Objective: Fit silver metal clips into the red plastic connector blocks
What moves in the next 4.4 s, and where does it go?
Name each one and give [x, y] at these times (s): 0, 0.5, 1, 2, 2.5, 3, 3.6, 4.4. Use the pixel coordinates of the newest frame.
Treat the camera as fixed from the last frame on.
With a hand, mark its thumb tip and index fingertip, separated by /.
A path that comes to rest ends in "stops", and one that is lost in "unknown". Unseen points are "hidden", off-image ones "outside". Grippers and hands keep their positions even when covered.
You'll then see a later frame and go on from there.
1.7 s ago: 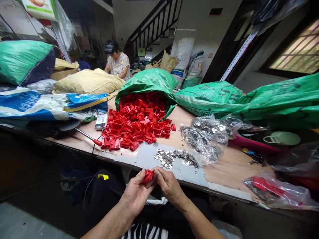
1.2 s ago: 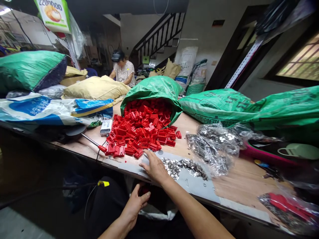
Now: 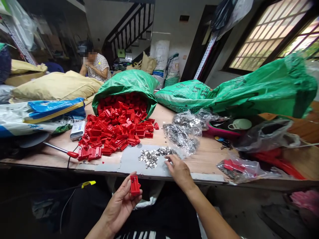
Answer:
red plastic connector block: [135, 186] [136, 182] [133, 174] [132, 180] [133, 181] [133, 186] [135, 191] [127, 180]
small yellow-handled screwdriver: hidden hidden [172, 161] [160, 168] [152, 173] [148, 177] [145, 178] hidden
left hand: [133, 183]/[134, 173] [133, 179]/[135, 171] [130, 172]/[132, 163] [137, 184]/[133, 175] [136, 186]/[133, 177] [137, 189]/[134, 179] [137, 197]/[133, 186] [131, 182]/[126, 176]
right hand: [166, 162]/[163, 159] [168, 156]/[167, 156] [164, 158]/[165, 159] [140, 175]/[140, 176] [142, 175]/[144, 176] [140, 180]/[144, 179] [140, 187]/[141, 183] [141, 155]/[142, 157]

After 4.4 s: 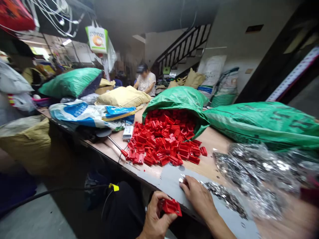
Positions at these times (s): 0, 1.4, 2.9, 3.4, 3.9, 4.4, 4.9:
red plastic connector block: [172, 208] [176, 194] [181, 198] [183, 199] [181, 198] [181, 197] [178, 193]
left hand: [177, 214]/[170, 202] [177, 193]/[174, 179] [182, 195]/[180, 182] [183, 196]/[180, 184] [181, 195]/[178, 183] [181, 195]/[180, 183] [182, 200]/[179, 182]
right hand: [184, 183]/[185, 186] [187, 199]/[185, 200] [191, 196]/[189, 196] [192, 200]/[189, 199] [192, 200]/[189, 199] [187, 206]/[185, 207] [189, 203]/[184, 194]

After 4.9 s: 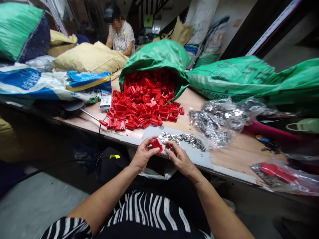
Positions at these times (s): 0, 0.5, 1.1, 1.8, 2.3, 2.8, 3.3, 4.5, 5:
red plastic connector block: [157, 145] [155, 145] [156, 147] [154, 149] [155, 157] [156, 158] hidden hidden hidden
left hand: [160, 149]/[158, 137] [159, 151]/[160, 143] [158, 151]/[162, 144] [159, 153]/[159, 146] [152, 149]/[157, 151] [154, 152]/[154, 156] [154, 167]/[152, 159] [161, 159]/[161, 154] [161, 160]/[159, 152]
right hand: [166, 150]/[162, 145] [165, 153]/[162, 151] [166, 153]/[162, 152] [169, 153]/[165, 151] [163, 161]/[157, 153] [164, 155]/[157, 157] [159, 130]/[159, 125] [189, 145]/[187, 141] [189, 146]/[187, 145]

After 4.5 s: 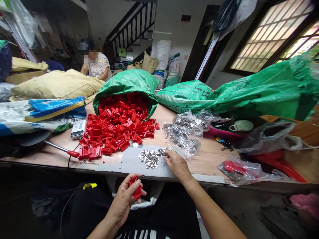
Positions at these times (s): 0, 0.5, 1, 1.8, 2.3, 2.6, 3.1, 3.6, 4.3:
red plastic connector block: [136, 188] [138, 184] [138, 182] [138, 183] [140, 185] [141, 189] [139, 191] [130, 183] [128, 174]
small yellow-handled screwdriver: hidden hidden hidden hidden [154, 177] [151, 181] [149, 183] hidden hidden
left hand: [139, 180]/[140, 174] [139, 182]/[138, 173] [142, 187]/[137, 175] [142, 187]/[141, 174] [143, 189]/[142, 177] [144, 193]/[145, 181] [142, 196]/[141, 184] [133, 185]/[131, 177] [131, 177]/[128, 164]
right hand: [166, 157]/[163, 154] [166, 159]/[164, 158] [166, 158]/[163, 158] [145, 179]/[144, 183] [145, 180]/[148, 178] [144, 184]/[145, 180] [145, 190]/[144, 185] [146, 161]/[144, 160] [142, 163]/[143, 162]

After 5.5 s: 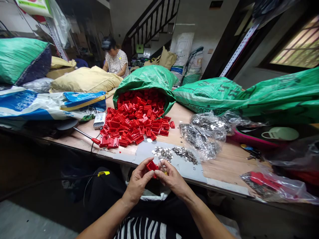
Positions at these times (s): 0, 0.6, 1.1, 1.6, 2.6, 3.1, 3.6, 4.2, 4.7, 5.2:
red plastic connector block: [153, 169] [147, 163] [145, 163] [147, 161] [146, 162] [148, 163] [147, 162] [151, 168] [152, 168] [145, 160]
small yellow-handled screwdriver: [163, 169] [159, 167] [159, 167] [154, 167] hidden hidden hidden [164, 169] [164, 167] [155, 166]
left hand: [154, 171]/[153, 158] [152, 168]/[150, 156] [151, 168]/[149, 158] [150, 167]/[154, 156] [149, 168]/[152, 161] [149, 170]/[153, 161] [149, 169]/[152, 159] [154, 176]/[154, 163] [157, 175]/[157, 165] [147, 166]/[152, 156]
right hand: [156, 169]/[159, 169] [159, 167]/[156, 165] [159, 168]/[157, 167] [157, 168]/[153, 167] [158, 169]/[154, 168] [157, 169]/[152, 167] [158, 167]/[152, 164] [158, 170]/[162, 173] [156, 169]/[161, 171] [158, 168]/[154, 165]

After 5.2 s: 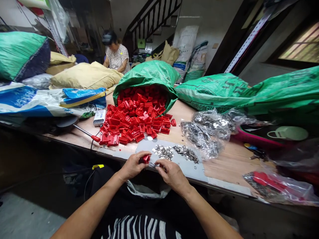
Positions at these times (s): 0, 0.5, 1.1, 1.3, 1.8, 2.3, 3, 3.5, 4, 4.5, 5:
red plastic connector block: [146, 159] [146, 159] [146, 159] [144, 160] [147, 170] [149, 171] hidden hidden hidden hidden hidden
red plastic connector block: hidden hidden hidden hidden hidden hidden hidden [147, 172] [153, 179] [154, 176] [152, 173]
left hand: [148, 165]/[152, 155] [148, 164]/[151, 157] [149, 165]/[151, 159] [150, 166]/[150, 158] [144, 163]/[148, 164] [145, 165]/[146, 167] [148, 180]/[147, 172] [148, 168]/[149, 160] [155, 179]/[152, 170] [156, 181]/[151, 170] [154, 179]/[151, 167]
right hand: [158, 167]/[155, 164] [156, 165]/[152, 164] [154, 165]/[150, 165] [157, 164]/[154, 162] [154, 175]/[149, 165] [155, 169]/[149, 167] [159, 139]/[154, 136] [154, 174]/[152, 175] [195, 162]/[193, 161] [192, 159]/[190, 158] [189, 157]/[188, 156]

